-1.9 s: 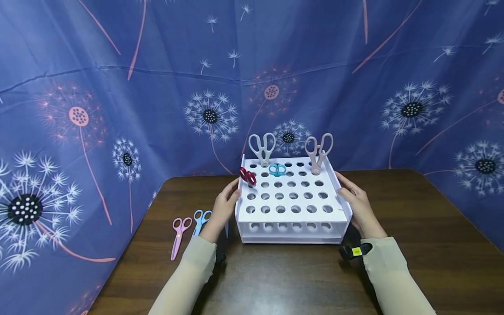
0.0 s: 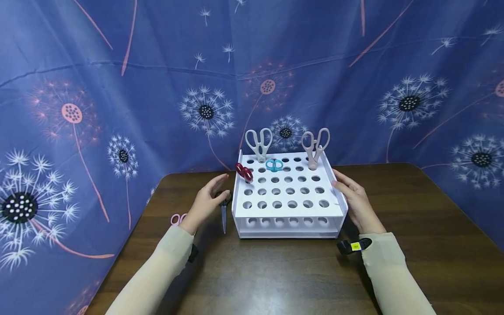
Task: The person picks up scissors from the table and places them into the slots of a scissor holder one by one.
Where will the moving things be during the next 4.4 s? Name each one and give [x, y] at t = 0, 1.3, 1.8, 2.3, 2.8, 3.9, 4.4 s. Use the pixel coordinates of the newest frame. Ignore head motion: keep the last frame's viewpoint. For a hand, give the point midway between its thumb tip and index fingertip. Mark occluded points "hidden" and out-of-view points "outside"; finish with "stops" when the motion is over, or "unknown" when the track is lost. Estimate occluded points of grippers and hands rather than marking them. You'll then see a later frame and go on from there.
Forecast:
pink craft scissors: [177, 222] [177, 222] [177, 222] [177, 222] [177, 231] [173, 231] [169, 232]
left hand: [232, 184] [199, 201] [186, 208] [184, 220] [184, 222] [177, 219] [172, 212]

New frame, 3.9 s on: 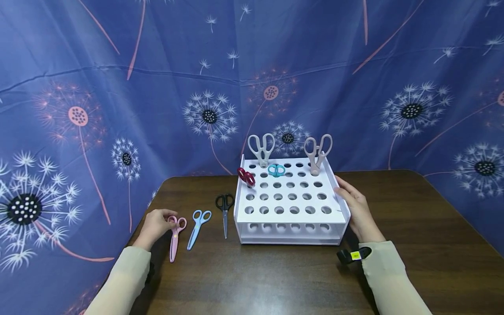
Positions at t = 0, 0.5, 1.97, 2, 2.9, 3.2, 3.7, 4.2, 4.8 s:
pink craft scissors: [175, 234] [171, 235] [202, 187] [202, 187] [236, 170] [252, 168] [283, 165] [299, 166] [307, 168]
left hand: [178, 222] [174, 216] [193, 168] [194, 168] [227, 148] [245, 146] [274, 147] [290, 150] [301, 150]

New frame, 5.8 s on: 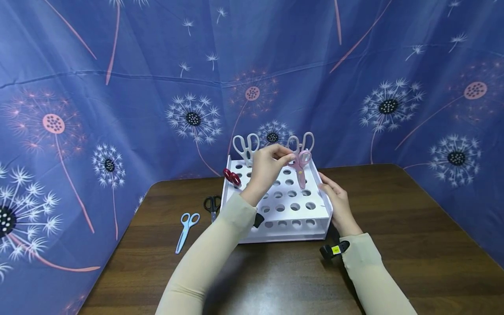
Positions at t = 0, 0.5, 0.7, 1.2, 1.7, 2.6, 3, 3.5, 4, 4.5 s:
pink craft scissors: [299, 170] [303, 174] [303, 176] [304, 178] [305, 182] [306, 188] [307, 191] stops
left hand: [300, 155] [304, 160] [305, 161] [306, 165] [307, 168] [310, 176] [309, 180] stops

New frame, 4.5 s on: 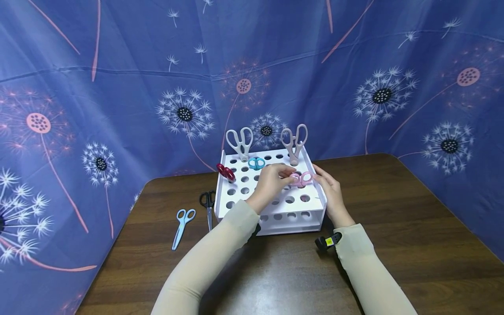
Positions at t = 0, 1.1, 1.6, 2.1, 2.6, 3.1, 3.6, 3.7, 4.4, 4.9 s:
left hand: [302, 176] [298, 169] [292, 168] [282, 170] [271, 174] [261, 176] [243, 178] [240, 179] [214, 185] [207, 190]

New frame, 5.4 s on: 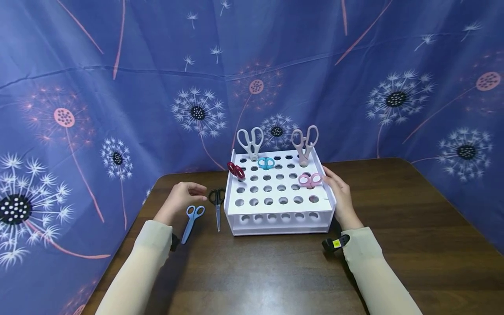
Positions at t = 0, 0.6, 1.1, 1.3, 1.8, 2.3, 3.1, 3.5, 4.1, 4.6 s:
left hand: [209, 196] [206, 202] [200, 208] [200, 212] [200, 215] [199, 214] [195, 213] [195, 212] [192, 210] [186, 206]

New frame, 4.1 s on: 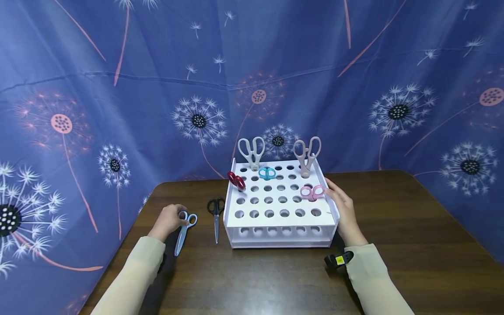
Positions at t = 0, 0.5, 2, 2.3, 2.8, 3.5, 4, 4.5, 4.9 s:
light blue craft scissors: [184, 228] [184, 230] [186, 186] [192, 178] [198, 167] [211, 150] [225, 145] [239, 152] [249, 158]
left hand: [190, 220] [184, 215] [179, 173] [186, 164] [192, 153] [206, 137] [219, 133] [233, 138] [243, 146]

